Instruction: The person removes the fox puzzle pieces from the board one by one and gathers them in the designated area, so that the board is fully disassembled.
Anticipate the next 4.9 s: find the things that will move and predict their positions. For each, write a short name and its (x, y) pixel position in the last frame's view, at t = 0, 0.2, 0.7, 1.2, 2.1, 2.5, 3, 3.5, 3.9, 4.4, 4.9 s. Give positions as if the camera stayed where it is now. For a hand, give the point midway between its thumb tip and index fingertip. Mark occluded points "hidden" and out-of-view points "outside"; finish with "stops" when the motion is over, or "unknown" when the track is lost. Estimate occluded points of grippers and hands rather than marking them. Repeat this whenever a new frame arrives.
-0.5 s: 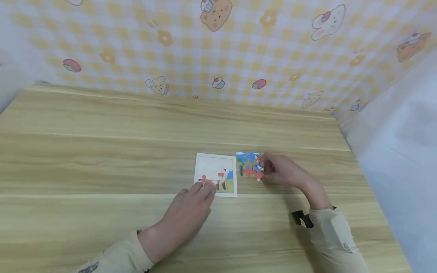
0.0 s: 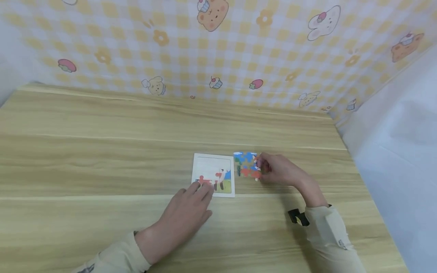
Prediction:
white and blue fox chest puzzle piece: (224, 174) (224, 174) (224, 174) (224, 175) (224, 175) (224, 174) (225, 174) (255, 163) (272, 165) (272, 172) (270, 173)
left hand: (208, 204) (209, 205) (209, 205) (208, 204) (203, 197) stops
right hand: (259, 174) (259, 174) (253, 174) (225, 176) (225, 176) (225, 177) (227, 175) (256, 166) (275, 169) (275, 175) (273, 176)

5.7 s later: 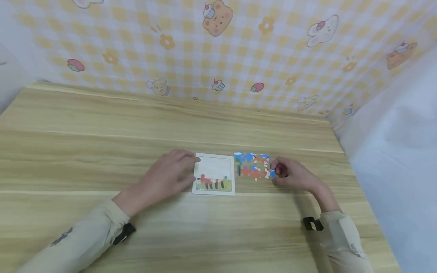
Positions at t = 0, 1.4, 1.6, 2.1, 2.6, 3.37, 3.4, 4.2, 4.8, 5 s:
green and orange corner puzzle piece: (202, 184) (203, 181) (204, 181) (204, 182) (203, 181) (203, 182) (203, 182) (221, 172) (248, 175) (246, 180)
right hand: (272, 177) (206, 187) (206, 186) (206, 185) (204, 184) (205, 185) (205, 185) (224, 175) (253, 179) (248, 184)

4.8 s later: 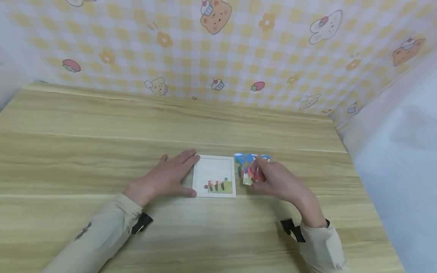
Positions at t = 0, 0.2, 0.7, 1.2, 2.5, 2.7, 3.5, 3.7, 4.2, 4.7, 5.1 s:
green and orange corner puzzle piece: (248, 177) (245, 183) (243, 187) stops
right hand: (253, 182) (248, 187) (247, 190) (246, 190) (242, 189) (232, 187) (215, 194) (215, 193) (215, 193) (214, 193) (220, 189)

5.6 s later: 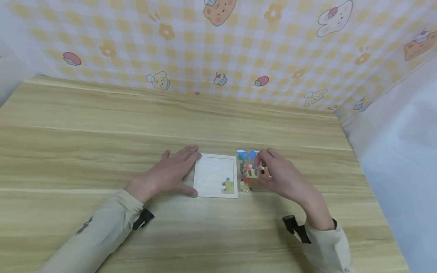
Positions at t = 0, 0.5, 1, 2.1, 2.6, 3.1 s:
fox legs puzzle piece: (251, 171) (263, 176) (263, 184) (258, 185) hidden hidden
right hand: (255, 175) (268, 180) (268, 187) (262, 189) (231, 188) (228, 190)

